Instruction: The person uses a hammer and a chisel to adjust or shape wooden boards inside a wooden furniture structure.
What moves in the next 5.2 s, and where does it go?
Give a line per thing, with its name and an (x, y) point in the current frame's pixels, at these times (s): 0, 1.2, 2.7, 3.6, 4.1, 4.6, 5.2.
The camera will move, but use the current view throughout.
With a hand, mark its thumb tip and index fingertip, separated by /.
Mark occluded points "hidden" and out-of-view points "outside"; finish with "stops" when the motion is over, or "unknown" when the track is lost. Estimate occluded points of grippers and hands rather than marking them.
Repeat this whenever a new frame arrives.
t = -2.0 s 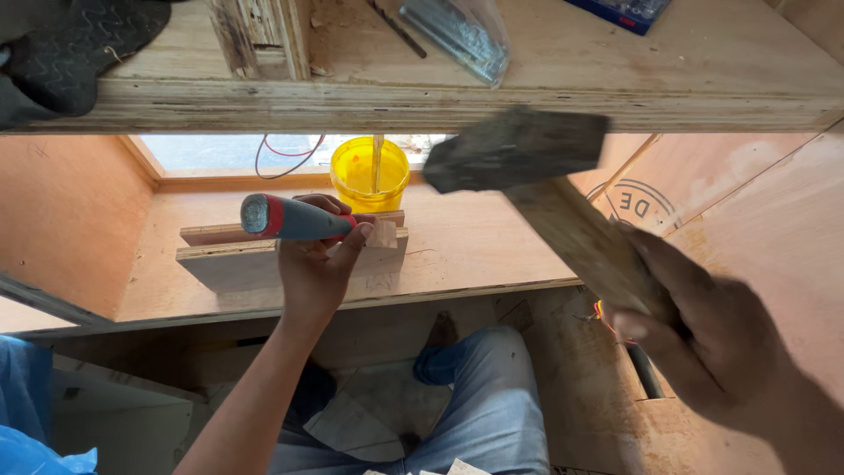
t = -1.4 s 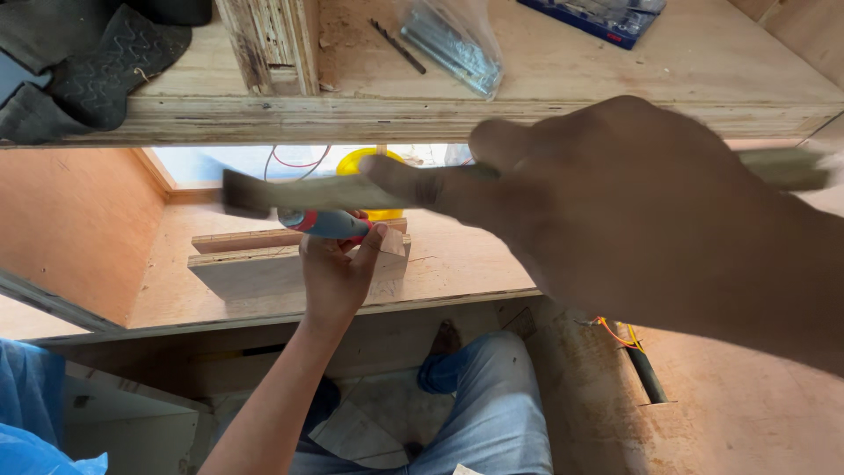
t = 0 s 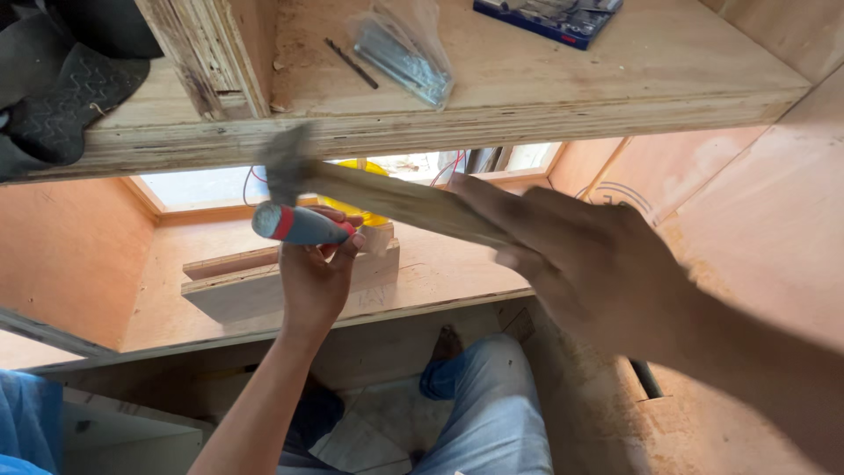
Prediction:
wooden-handled hammer: (402, 202) (591, 316) (657, 253) (639, 271) (639, 271) (742, 234) (642, 235)
chisel with blue and red handle: (316, 228) (469, 211) (452, 196) (457, 193) (461, 191) (478, 198) (484, 203)
left hand: (362, 235)/(342, 221) (487, 237)/(465, 234) (477, 218)/(454, 218) (479, 215)/(452, 218) (482, 217)/(453, 218) (491, 222)/(471, 223) (492, 227)/(471, 227)
right hand: (502, 261)/(467, 182) (597, 359)/(595, 313) (641, 329)/(687, 249) (629, 335)/(662, 265) (628, 336)/(664, 264) (656, 306)/(732, 227) (623, 312)/(643, 235)

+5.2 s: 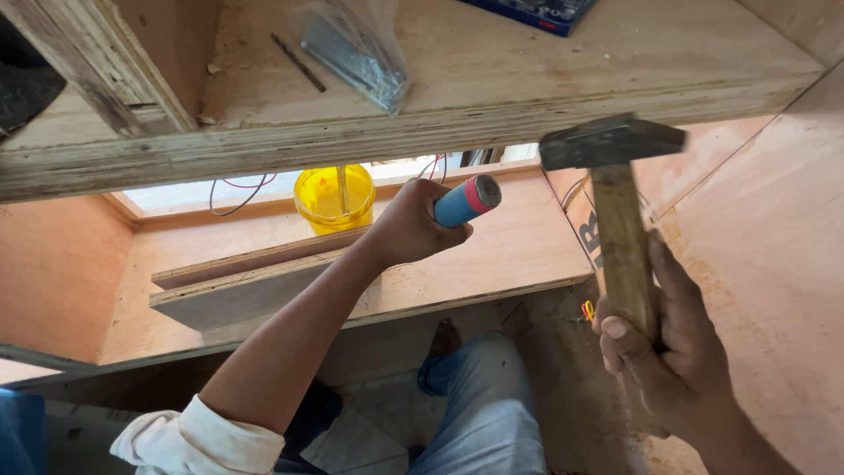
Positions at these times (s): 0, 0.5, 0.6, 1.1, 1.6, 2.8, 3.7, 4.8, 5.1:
wooden-handled hammer: (622, 240) (622, 273) (620, 273) (620, 277) (565, 246) (599, 291) (570, 300) (560, 299) (556, 300)
chisel with blue and red handle: (456, 206) (413, 188) (415, 187) (417, 190) (443, 196) (380, 218) (276, 244) (295, 242) (293, 240)
left hand: (466, 232)/(444, 233) (443, 211)/(416, 216) (444, 211)/(419, 212) (445, 213)/(417, 217) (461, 220)/(439, 224) (398, 244)/(389, 207) (325, 247)/(297, 229) (338, 246)/(315, 230) (336, 244)/(313, 226)
right hand: (601, 325)/(624, 240) (615, 341)/(643, 260) (614, 338)/(644, 258) (614, 341)/(643, 262) (591, 325)/(608, 234) (587, 346)/(612, 280) (563, 348)/(588, 281) (556, 350)/(579, 280) (552, 352)/(576, 281)

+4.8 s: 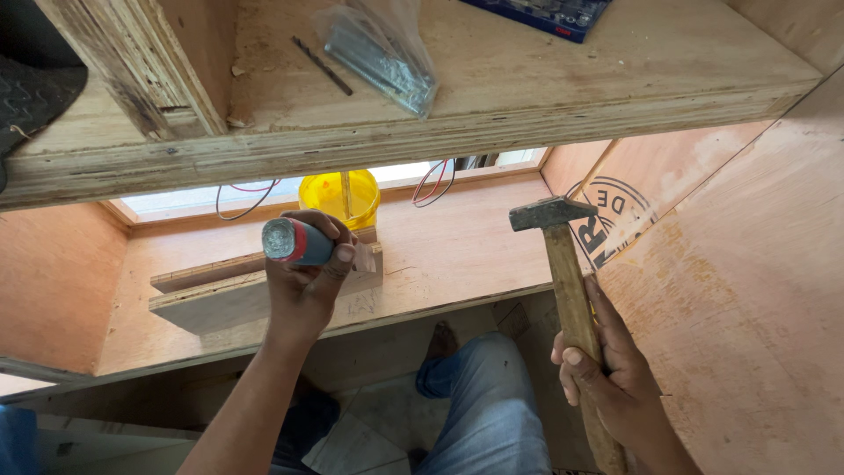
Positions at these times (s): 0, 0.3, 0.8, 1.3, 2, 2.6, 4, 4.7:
wooden-handled hammer: (571, 298) (567, 299) (563, 269) (384, 216) (373, 224) (570, 285) (565, 334) (565, 335)
chisel with blue and red handle: (311, 245) (310, 244) (319, 230) (315, 224) (325, 229) (313, 231) (421, 213) (431, 217)
left hand: (354, 249)/(331, 233) (352, 247)/(329, 229) (357, 234)/(341, 222) (355, 224)/(349, 223) (363, 224)/(359, 220) (339, 240)/(319, 205) (452, 240)/(443, 209) (458, 240)/(458, 206)
right hand: (569, 349)/(589, 280) (565, 351)/(586, 281) (578, 346)/(597, 257) (496, 282)/(402, 194) (491, 298)/(395, 206) (561, 341)/(584, 262) (562, 376)/(582, 320) (561, 377)/(580, 321)

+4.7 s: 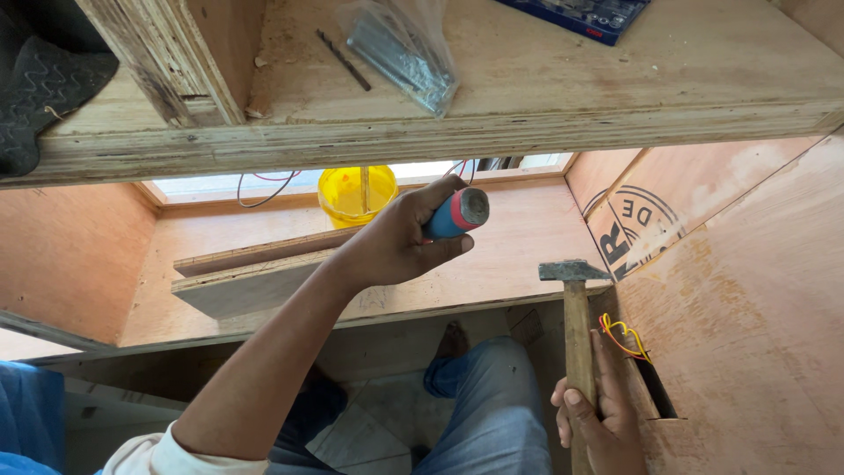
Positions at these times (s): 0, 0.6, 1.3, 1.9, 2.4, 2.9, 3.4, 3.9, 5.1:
wooden-handled hammer: (578, 348) (760, 287) (643, 280) (587, 283) (624, 324) (602, 312) (550, 307) (338, 246) (352, 260)
chisel with blue and red handle: (447, 219) (479, 212) (476, 214) (469, 219) (410, 227) (271, 263) (275, 255) (300, 252) (286, 252)
left hand: (473, 245)/(475, 209) (499, 244)/(491, 209) (497, 245)/(490, 208) (492, 251)/(488, 212) (416, 250)/(419, 223) (318, 258)/(258, 238) (320, 250)/(264, 231) (343, 245)/(321, 218) (336, 242)/(299, 214)
right hand: (570, 391)/(595, 335) (671, 359)/(728, 283) (622, 342)/(655, 262) (600, 347)/(605, 308) (610, 377)/(630, 317) (590, 369)/(607, 302) (560, 374)/(567, 293) (493, 277)/(366, 222) (456, 292)/(302, 211)

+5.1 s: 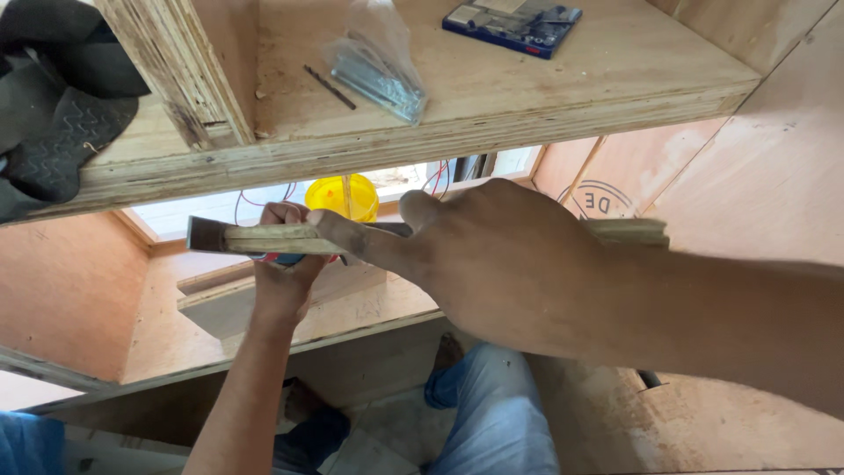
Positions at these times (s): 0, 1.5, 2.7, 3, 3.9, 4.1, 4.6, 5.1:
wooden-handled hammer: (356, 239) (521, 343) (521, 346) (533, 371) (531, 346) (531, 341) (559, 334) (644, 284)
chisel with blue and red handle: (289, 259) (332, 270) (426, 213) (504, 304) (479, 256) (477, 254) (466, 248) (463, 243)
left hand: (332, 247)/(298, 224) (350, 266)/(359, 255) (442, 231)/(424, 192) (540, 309)/(565, 290) (517, 269)/(524, 233) (513, 265)/(521, 229) (504, 258)/(505, 220) (495, 243)/(499, 216)
right hand: (441, 259)/(314, 202) (518, 383)/(510, 361) (520, 386)/(512, 364) (527, 395)/(520, 372) (531, 391)/(523, 368) (530, 390)/(523, 367) (559, 386)/(554, 353) (643, 343)/(652, 320)

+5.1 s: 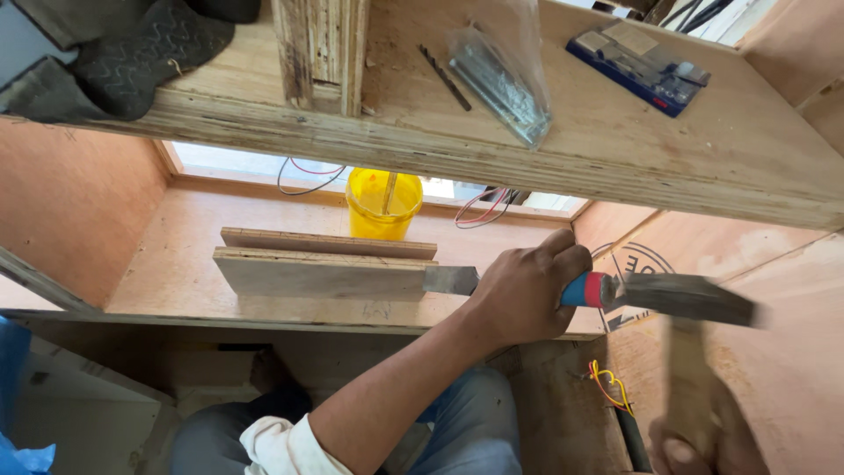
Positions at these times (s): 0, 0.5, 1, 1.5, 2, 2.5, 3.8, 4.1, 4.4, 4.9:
wooden-handled hammer: (688, 376) (696, 393) (631, 386) (628, 387) (621, 386) (619, 377) (500, 219) (490, 220) (488, 226) (515, 253)
chisel with blue and red handle: (530, 285) (519, 282) (435, 271) (375, 267) (372, 259) (390, 256) (384, 238) (385, 240) (382, 235) (387, 242)
left hand: (566, 296)/(580, 269) (552, 296)/(559, 265) (468, 272)/(425, 236) (398, 248)/(352, 235) (395, 241)/(349, 224) (413, 240)/(369, 223) (411, 221)/(393, 205) (412, 221)/(398, 212) (412, 214)/(390, 207) (424, 212)/(399, 202)
right hand: (674, 439)/(686, 416) (659, 457)/(674, 402) (619, 444)/(628, 387) (621, 443)/(626, 385) (613, 442)/(624, 383) (612, 431)/(622, 367) (563, 280)/(527, 173) (562, 293)/(524, 185) (570, 293)/(526, 195) (593, 321)/(519, 205)

